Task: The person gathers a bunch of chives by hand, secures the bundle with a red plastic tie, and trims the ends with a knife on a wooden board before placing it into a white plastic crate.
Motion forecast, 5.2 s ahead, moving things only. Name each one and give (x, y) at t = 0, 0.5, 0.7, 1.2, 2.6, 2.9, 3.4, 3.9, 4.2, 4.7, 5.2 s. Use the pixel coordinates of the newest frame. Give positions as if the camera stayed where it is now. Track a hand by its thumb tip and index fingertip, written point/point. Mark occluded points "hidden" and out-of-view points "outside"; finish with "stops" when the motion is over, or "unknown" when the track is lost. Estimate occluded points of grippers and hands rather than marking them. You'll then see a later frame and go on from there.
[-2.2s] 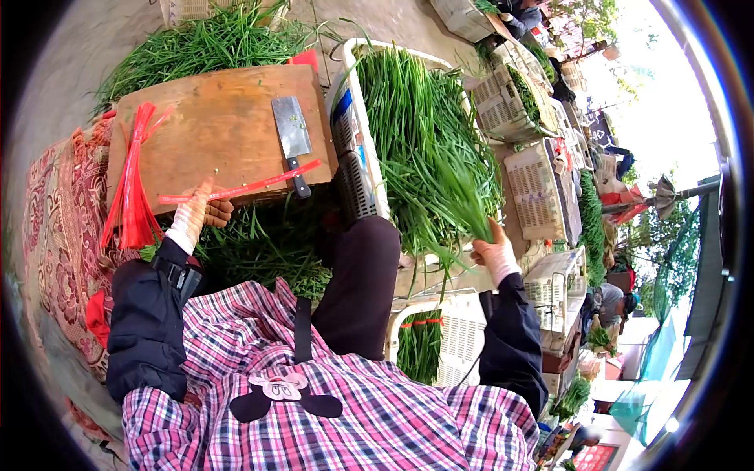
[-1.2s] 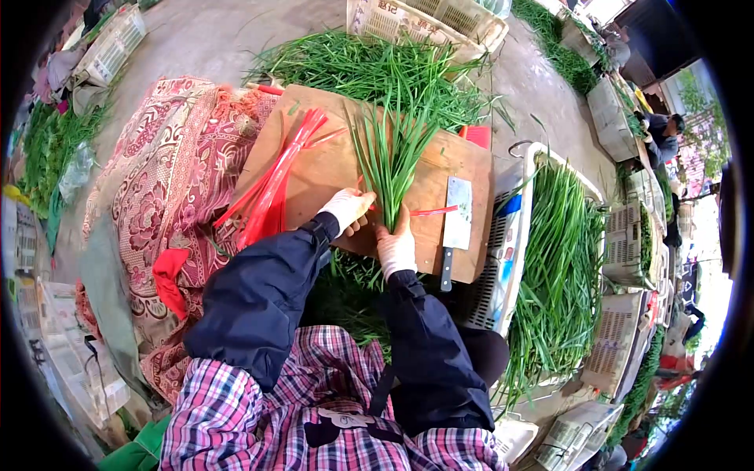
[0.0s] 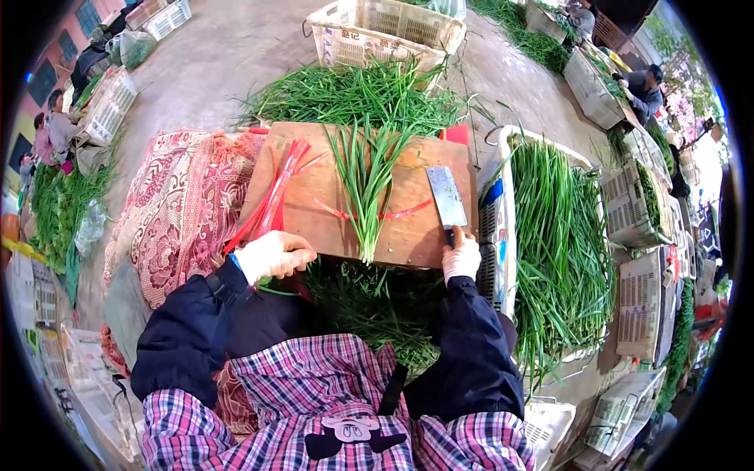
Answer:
loose handful of chives: hidden hidden hidden hidden (518, 272) (493, 285) (507, 297) (541, 327) (536, 343) (501, 320) (439, 344)
left hand: (309, 255)/(311, 260) (393, 265)/(395, 269) (496, 294)/(484, 295) (544, 327)/(543, 330) (524, 244)/(531, 247) (498, 266)/(505, 268) (523, 280)/(525, 280) (563, 320)/(557, 319) (553, 335)/(549, 339) (514, 293)/(514, 295) (447, 325)/(453, 320)
right hand: (449, 249)/(456, 228) (471, 317)/(474, 297) (536, 340)/(560, 317) (551, 316)/(560, 313) (524, 341)/(555, 314) (548, 335)/(557, 325) (616, 361)/(615, 352) (593, 344)/(588, 338) (544, 348)/(529, 351) (546, 384)/(539, 380) (475, 396)/(470, 387)

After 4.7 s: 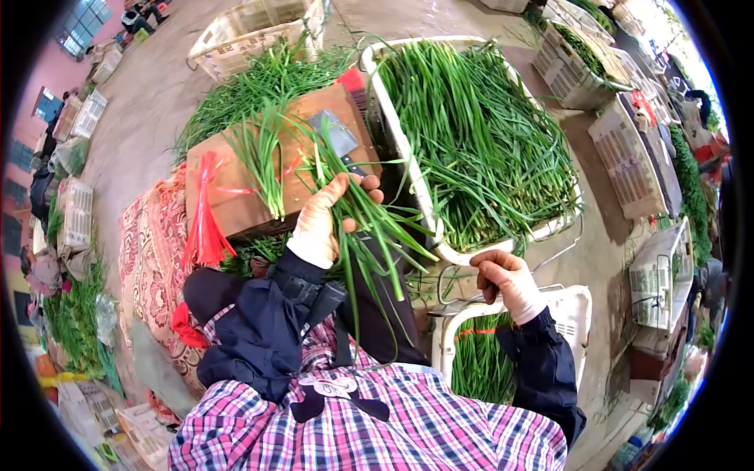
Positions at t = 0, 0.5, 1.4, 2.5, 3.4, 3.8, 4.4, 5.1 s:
loose handful of chives: (351, 206) (272, 245) (198, 294) (169, 286) (192, 291) (196, 286) (203, 288) (218, 288)
left hand: (341, 174)/(356, 178) (256, 222)/(272, 218) (179, 284)/(186, 280) (172, 278)/(180, 272) (177, 281)/(184, 276) (190, 273)/(199, 269) (231, 274)/(232, 268) (208, 275)/(214, 270)
right hand: (484, 265)/(475, 264) (352, 293)/(353, 287) (261, 175)/(264, 182) (294, 265)/(295, 249) (276, 208)/(286, 216) (265, 184)/(270, 188) (180, 280)/(182, 270) (327, 68)/(318, 54)

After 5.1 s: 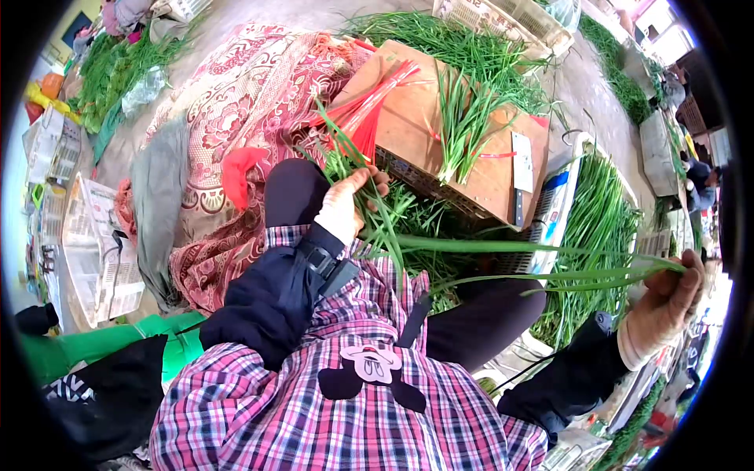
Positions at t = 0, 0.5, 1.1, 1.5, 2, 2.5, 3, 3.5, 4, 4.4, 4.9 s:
loose handful of chives: (359, 191) (371, 187) (422, 222) (425, 221) (422, 217) (430, 224) (416, 222) (357, 179) (349, 185) (366, 214) (339, 174)
left hand: (363, 171)/(372, 172) (369, 157)/(389, 164) (447, 226)/(437, 223) (451, 225)/(452, 215) (446, 229)/(444, 221) (447, 232)/(451, 223) (432, 233)/(429, 230) (372, 157)/(380, 169) (340, 128)/(353, 138) (366, 155)/(362, 193) (338, 142)/(353, 145)
right hand: (694, 278)/(691, 253) (535, 247)/(533, 236) (479, 214)/(478, 195) (478, 220)/(476, 210) (457, 219)/(461, 209) (441, 265)/(456, 242) (471, 241)/(476, 236) (504, 143)/(507, 141) (434, 212)/(432, 204) (396, 187)/(375, 189) (502, 231)/(502, 230)

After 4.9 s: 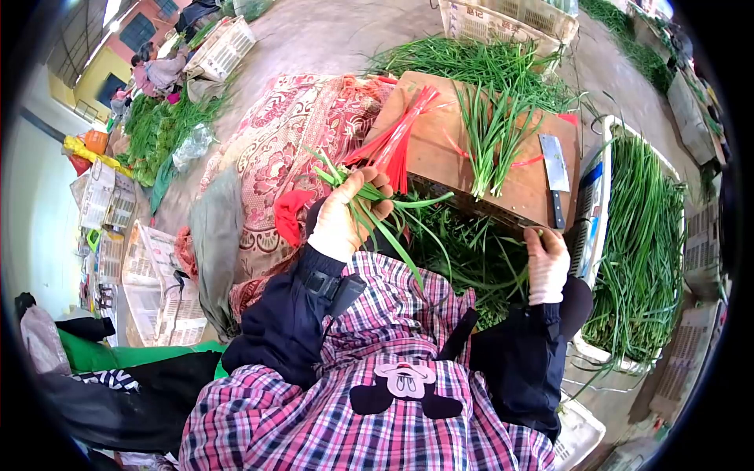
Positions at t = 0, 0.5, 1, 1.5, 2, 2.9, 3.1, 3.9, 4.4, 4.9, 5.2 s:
loose handful of chives: (363, 200) (398, 215) (448, 234) (523, 247) (423, 232) (498, 142) stops
left hand: (355, 172)/(370, 174) (404, 196)/(419, 198) (458, 239)/(466, 234) (478, 306)/(470, 303) (470, 237)/(481, 243) (509, 139)/(492, 150) (515, 144)/(490, 151) (454, 264)/(450, 258) (453, 291)/(458, 285) (530, 273)/(538, 265) (549, 284)/(557, 277)
right hand: (532, 233)/(533, 232) (567, 256)/(560, 257) (474, 227)/(470, 211) (603, 231)/(599, 224) (495, 272)/(493, 263) (477, 277)/(471, 271) (478, 276)/(471, 272) (453, 311)/(453, 298) (454, 318)/(457, 304) (616, 335)/(638, 321) (612, 343)/(627, 337)

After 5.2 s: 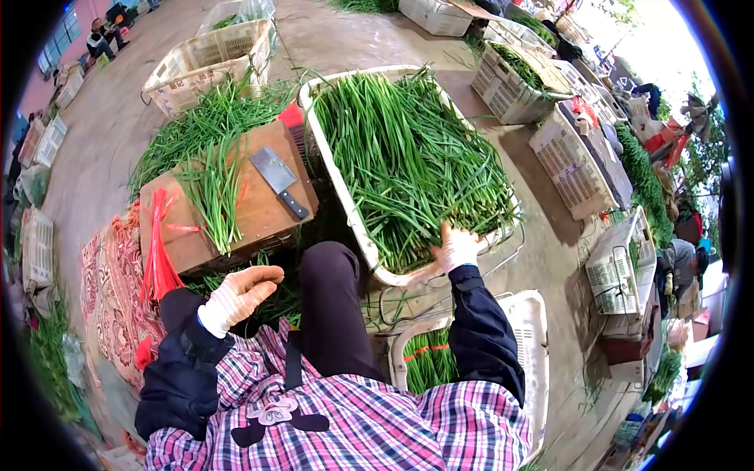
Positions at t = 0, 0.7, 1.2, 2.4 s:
a few chive stalks: hidden (460, 231) (251, 326) hidden
left hand: (272, 288)/(280, 275) (284, 271)/(293, 260) (237, 310)/(259, 315) (348, 83)/(330, 89)
right hand: (437, 249)/(448, 231) (471, 244)/(451, 239) (289, 345)/(282, 329) (367, 95)/(388, 85)

